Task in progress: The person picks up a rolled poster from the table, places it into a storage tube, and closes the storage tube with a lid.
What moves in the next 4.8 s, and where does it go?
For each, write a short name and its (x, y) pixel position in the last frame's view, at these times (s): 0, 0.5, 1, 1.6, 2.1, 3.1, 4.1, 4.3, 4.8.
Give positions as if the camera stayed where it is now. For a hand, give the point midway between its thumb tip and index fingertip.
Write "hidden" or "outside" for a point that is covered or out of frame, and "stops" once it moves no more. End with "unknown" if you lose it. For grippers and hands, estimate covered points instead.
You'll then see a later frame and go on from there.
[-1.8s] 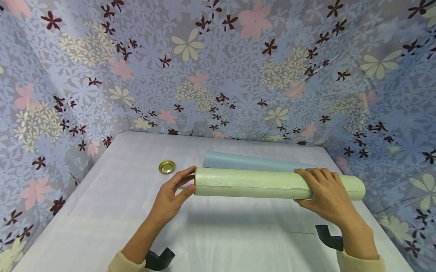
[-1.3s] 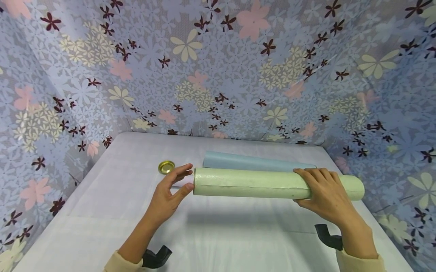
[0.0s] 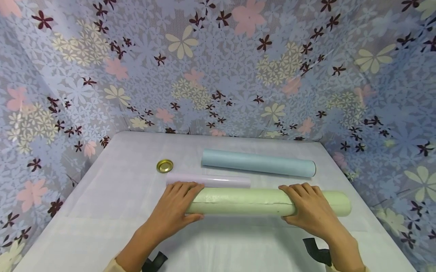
green storage tube: (264, 202) (253, 221) (249, 228) stops
left hand: (210, 201) (201, 218) (197, 224) (196, 228) (197, 229) (194, 199) (202, 179) (204, 177) (207, 177)
right hand: (286, 201) (276, 219) (271, 228) (270, 232) (268, 233) (284, 192) (279, 161) (279, 159) (276, 158)

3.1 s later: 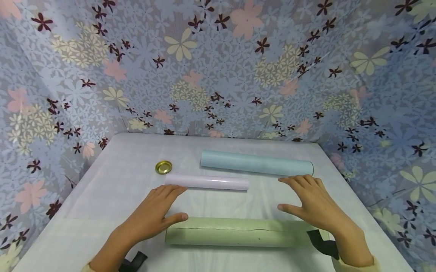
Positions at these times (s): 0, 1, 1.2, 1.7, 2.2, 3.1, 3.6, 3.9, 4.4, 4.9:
left hand: (193, 201) (202, 180) (203, 179) (206, 178) (206, 180) (202, 182) (201, 183) stops
right hand: (283, 193) (278, 162) (277, 160) (275, 159) (275, 161) (273, 164) stops

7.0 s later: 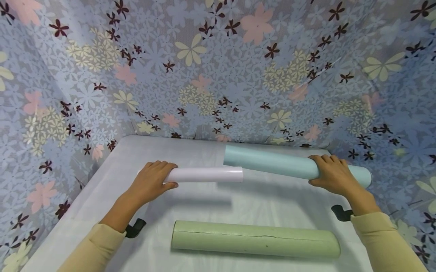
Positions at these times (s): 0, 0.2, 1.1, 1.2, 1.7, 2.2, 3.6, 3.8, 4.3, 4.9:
light blue storage tube: (296, 166) (300, 168) (308, 174) (310, 174) (317, 179) (320, 180) (317, 182) (316, 181) (313, 183) (306, 182)
white rolled poster: (192, 175) (188, 176) (177, 179) (175, 178) (170, 178) (167, 175) (172, 175) (175, 175) (186, 175) (198, 176)
left hand: (184, 176) (181, 177) (168, 181) (167, 181) (161, 179) (158, 177) (166, 176) (168, 176) (178, 176) (190, 176)
right hand: (314, 169) (317, 170) (327, 177) (329, 178) (337, 181) (341, 183) (339, 184) (337, 183) (334, 185) (327, 183)

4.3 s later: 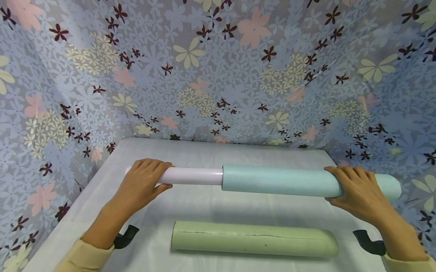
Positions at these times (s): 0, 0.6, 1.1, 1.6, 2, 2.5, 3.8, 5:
light blue storage tube: (310, 183) (303, 182) (297, 182) (294, 181) (292, 181) (292, 180) (296, 181) (302, 182)
white rolled poster: (185, 176) (197, 177) (205, 178) (205, 177) (204, 176) stops
left hand: (177, 177) (189, 177) (196, 177) (204, 177) (207, 178) (209, 178) (205, 178) (180, 177)
right hand: (331, 185) (323, 183) (317, 182) (315, 182) (314, 182) (314, 181) (316, 182) (323, 184)

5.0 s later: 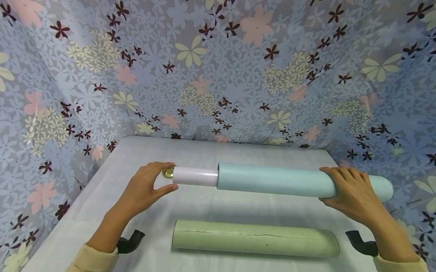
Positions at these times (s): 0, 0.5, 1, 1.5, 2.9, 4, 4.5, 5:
left hand: (181, 177) (180, 177) (180, 177) (182, 178) (213, 177) (220, 178) (215, 176) (199, 174)

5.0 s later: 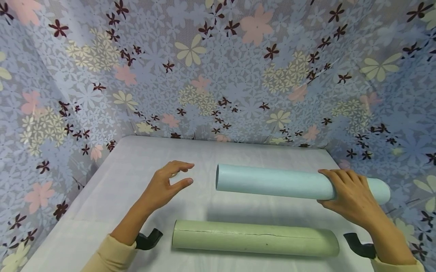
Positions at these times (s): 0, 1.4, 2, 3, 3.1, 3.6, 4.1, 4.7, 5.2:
gold metal lid: (173, 174) (173, 174) (173, 174) (172, 167) (173, 167) (172, 168) (170, 167) (165, 163) (161, 162)
left hand: (199, 174) (181, 165) (180, 166) (179, 168) (179, 169) (179, 168) (178, 167) (174, 163) (172, 163)

